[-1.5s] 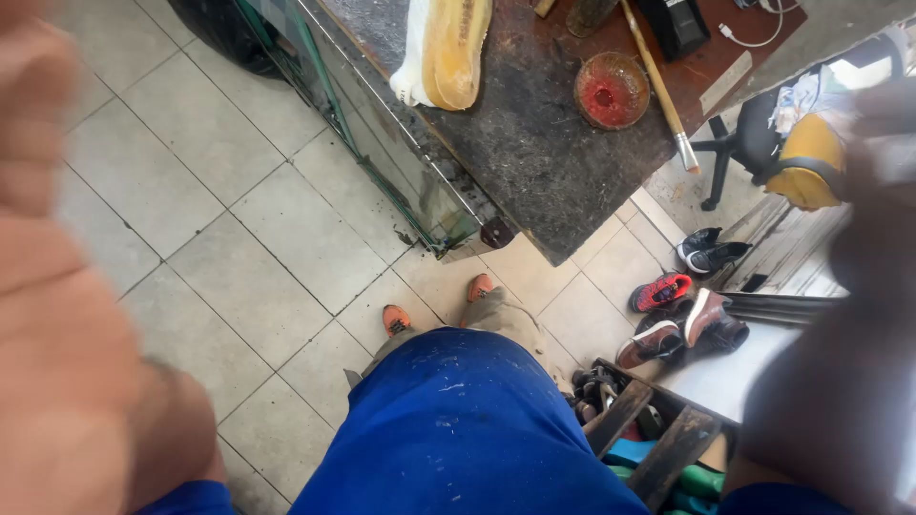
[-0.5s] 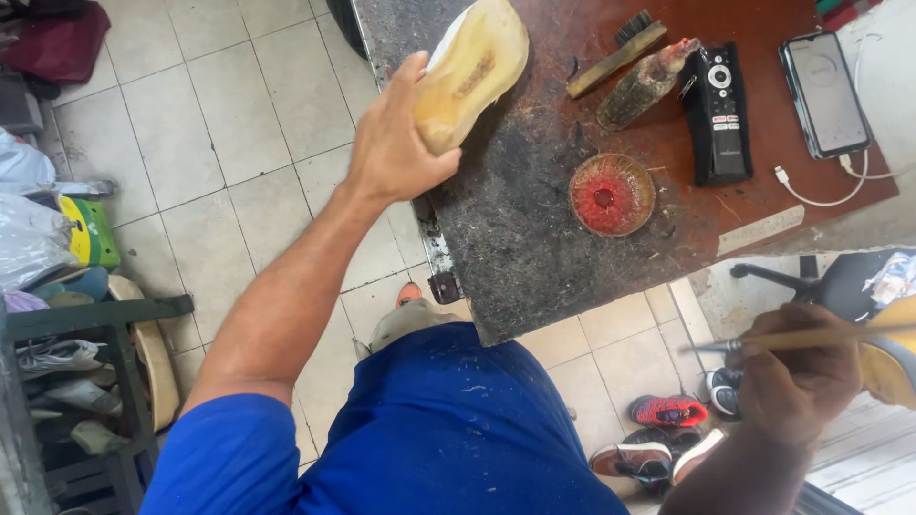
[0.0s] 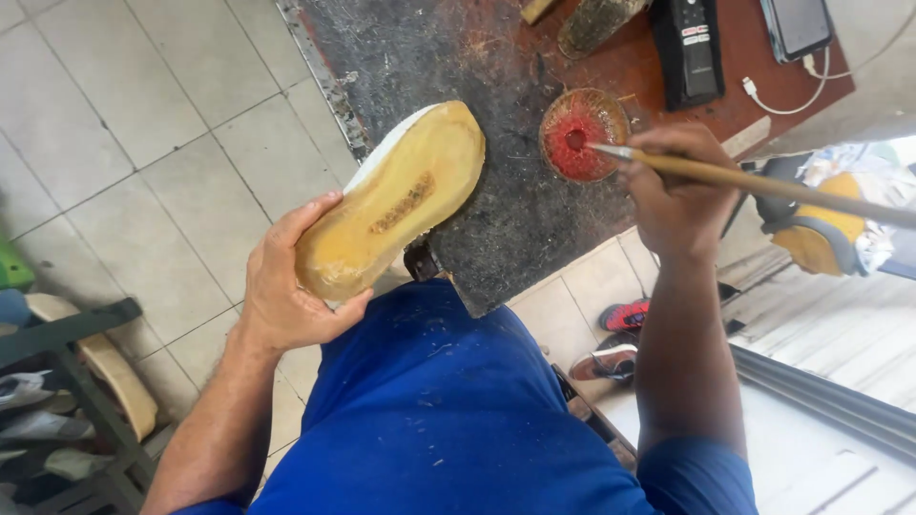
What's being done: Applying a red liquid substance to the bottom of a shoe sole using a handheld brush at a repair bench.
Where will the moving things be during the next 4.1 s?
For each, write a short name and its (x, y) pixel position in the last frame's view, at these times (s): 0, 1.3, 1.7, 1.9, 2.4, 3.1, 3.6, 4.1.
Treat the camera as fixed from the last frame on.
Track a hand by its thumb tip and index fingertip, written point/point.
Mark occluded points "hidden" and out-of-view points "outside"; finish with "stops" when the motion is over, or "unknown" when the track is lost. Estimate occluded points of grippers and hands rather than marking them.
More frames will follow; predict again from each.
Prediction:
white shoe with yellow sole: (392, 200) (418, 262) (423, 260) (419, 259) (421, 262) (423, 262) (414, 265) (423, 263)
long wooden-handled paintbrush: (759, 183) (740, 211) (703, 210) (629, 198) (619, 194) (616, 176) (571, 177) (611, 195)
left hand: (371, 287)/(318, 205) (392, 361)/(373, 260) (401, 360)/(369, 271) (401, 349)/(372, 269) (389, 344)/(367, 274) stops
right hand: (632, 155)/(646, 149) (680, 155)/(675, 153) (634, 174)/(631, 184) (499, 189)/(522, 179) (497, 163)/(518, 165) (513, 165)/(530, 162) (451, 194)/(467, 190) (488, 177)/(508, 180)

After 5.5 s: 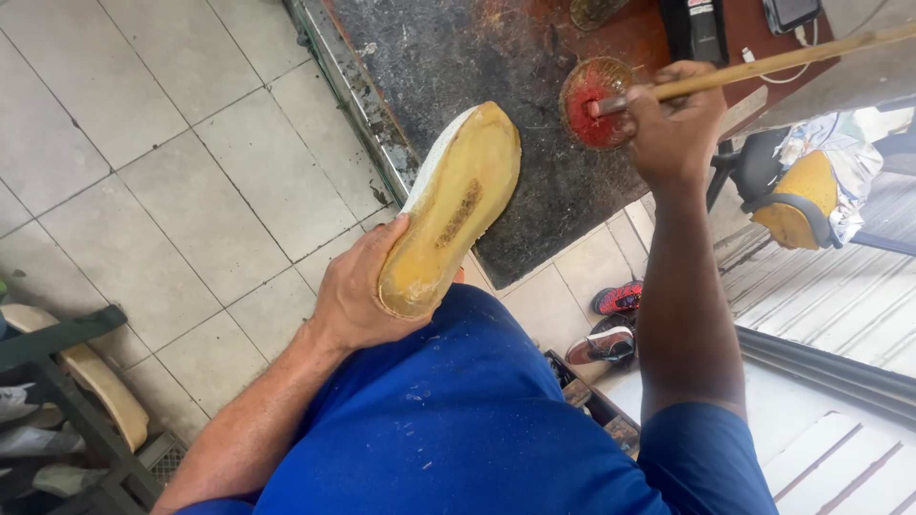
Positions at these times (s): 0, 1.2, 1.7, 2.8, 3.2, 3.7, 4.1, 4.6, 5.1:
long wooden-handled paintbrush: (759, 67) (625, 178) (626, 134) (631, 176) (651, 127) (643, 79) (582, 197) (612, 266) (638, 146)
right hand: (640, 89)/(658, 84) (534, 189)/(560, 174) (514, 126)/(531, 126) (503, 176)/(526, 185) (543, 97)/(564, 104) (527, 83)/(542, 85) (466, 201)/(486, 204) (460, 229)/(485, 236) (504, 135)/(526, 136)

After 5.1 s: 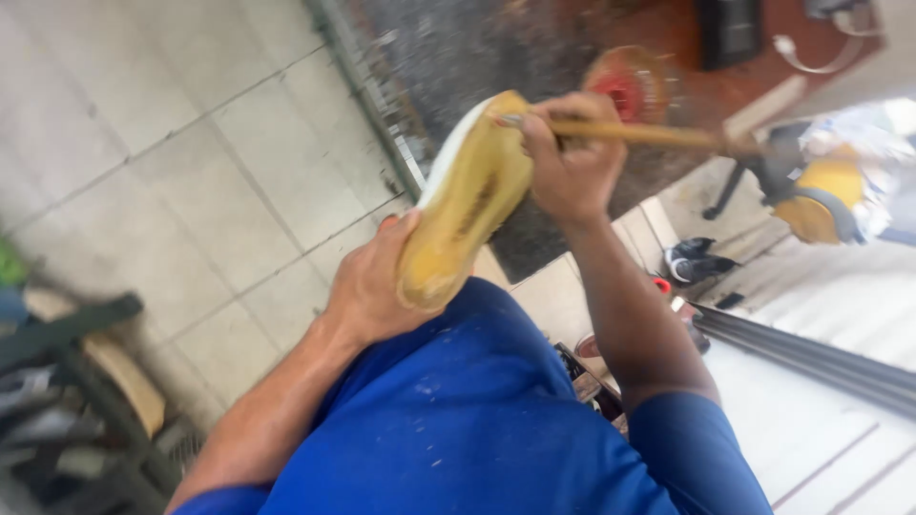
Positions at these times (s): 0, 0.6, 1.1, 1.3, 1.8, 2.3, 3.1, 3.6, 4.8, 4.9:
white shoe with yellow sole: (467, 200) (492, 159) (484, 140) (482, 137) (482, 140) (482, 140) (480, 133) (475, 128) (473, 134) (472, 136)
long wooden-handled paintbrush: (666, 137) (850, 219) (829, 82) (841, 76) (779, 173) (700, 159) (619, 195) (637, 283) (659, 141) (669, 92)
left hand: (446, 294)/(413, 213) (467, 269)/(429, 159) (475, 249)/(423, 150) (474, 245)/(412, 145) (475, 238)/(420, 137) (469, 230)/(427, 146) (460, 228)/(434, 141) (466, 217)/(444, 119) (464, 219)/(421, 135) (461, 217)/(419, 138)
right hand: (523, 125)/(547, 127) (676, 154)/(702, 156) (647, 100)/(660, 89) (692, 79)/(715, 73) (737, 104)/(721, 112) (612, 150)/(641, 135) (478, 187)/(493, 190) (473, 230)/(497, 247) (513, 117)/(509, 143) (528, 69)/(532, 90)

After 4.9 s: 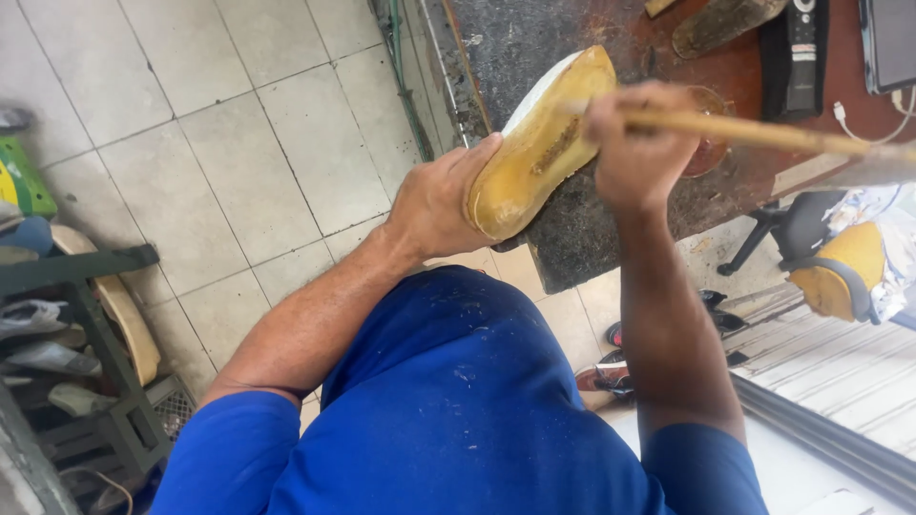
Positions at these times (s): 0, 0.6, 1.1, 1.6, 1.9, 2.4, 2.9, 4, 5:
white shoe with yellow sole: (542, 143) (542, 146) (550, 136) (521, 116) (513, 123) (515, 190) (542, 191) (561, 201) (549, 205)
long wooden-handled paintbrush: (744, 132) (763, 51) (683, 226) (874, 157) (861, 149) (828, 171) (860, 168) (766, 215) (741, 246)
left hand: (513, 219)/(494, 136) (508, 222)/(491, 138) (510, 225)/(508, 138) (499, 208)/(454, 97) (489, 200)/(460, 97) (479, 254)/(470, 133) (529, 245)/(521, 145) (544, 256)/(552, 155) (538, 255)/(537, 167)
right hand: (610, 90)/(611, 109) (627, 45)/(648, 46) (529, 212)/(550, 211) (750, 140)/(756, 141) (712, 138)/(720, 134) (770, 136)/(760, 150) (785, 149)/(823, 141) (613, 215)/(626, 222) (599, 254)/(613, 252)

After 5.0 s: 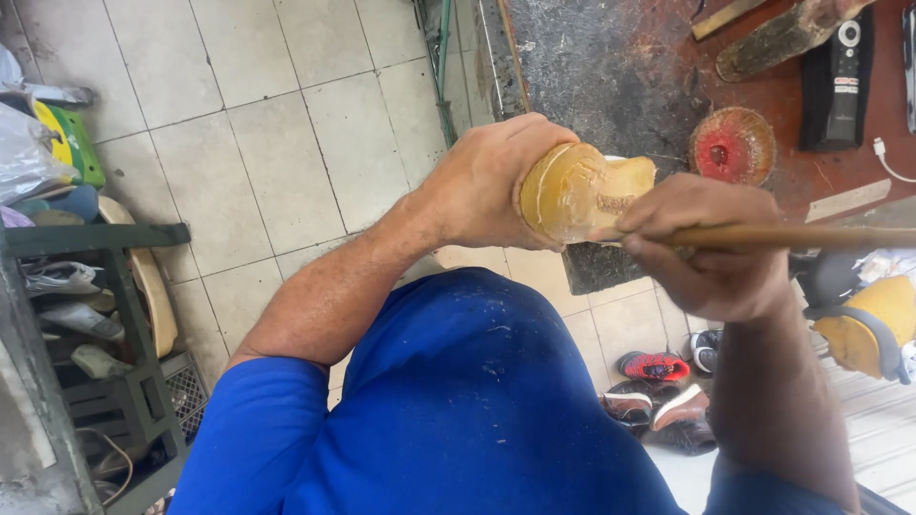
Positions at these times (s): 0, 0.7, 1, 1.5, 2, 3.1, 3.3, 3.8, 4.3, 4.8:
white shoe with yellow sole: (587, 193) (588, 119) (586, 110) (581, 106) (557, 124) (589, 167) (584, 169) (587, 166) (580, 166) (583, 157)
long wooden-handled paintbrush: (773, 236) (768, 283) (749, 335) (769, 160) (882, 157) (798, 177) (854, 106) (866, 84) (712, 200) (890, 187)
left hand: (570, 242)/(579, 154) (585, 188)/(546, 98) (578, 169)/(549, 98) (568, 176)/(546, 113) (503, 167)/(515, 20) (630, 46)/(649, 87) (626, 49)/(644, 87) (623, 48)/(641, 87) (623, 50)/(640, 87) (615, 42)/(640, 81)
right hand: (632, 240)/(646, 237) (622, 223)/(626, 260) (581, 259)/(609, 265) (623, 160)/(657, 156) (692, 163)/(739, 142) (685, 91)/(684, 115) (676, 62)/(679, 84) (717, 58)/(736, 62) (643, 129)/(640, 156) (742, 147)/(755, 142)

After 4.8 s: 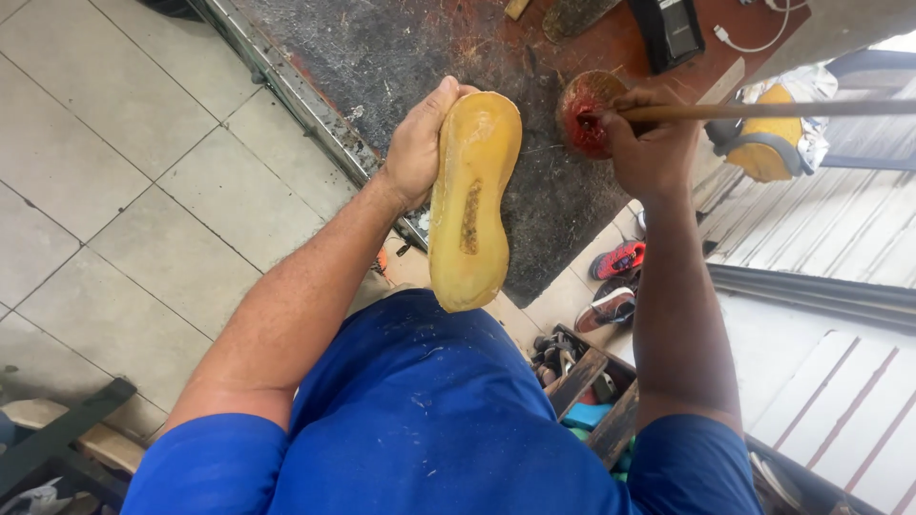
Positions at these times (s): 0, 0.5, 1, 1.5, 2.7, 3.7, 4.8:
long wooden-handled paintbrush: (751, 110) (773, 111) (775, 192) (739, 161) (631, 205) (665, 69) (637, 336)
left hand: (445, 80)/(488, 103) (446, 78)/(490, 101) (446, 83)/(474, 129) (447, 87)/(487, 119) (451, 83)/(472, 60) (449, 86)/(486, 96) (447, 85)/(482, 84)
right hand: (610, 113)/(619, 107) (659, 100)/(679, 102) (697, 125)/(681, 135) (649, 152)/(670, 147) (482, 184)/(494, 193) (551, 66)/(571, 74) (475, 292)/(491, 307)

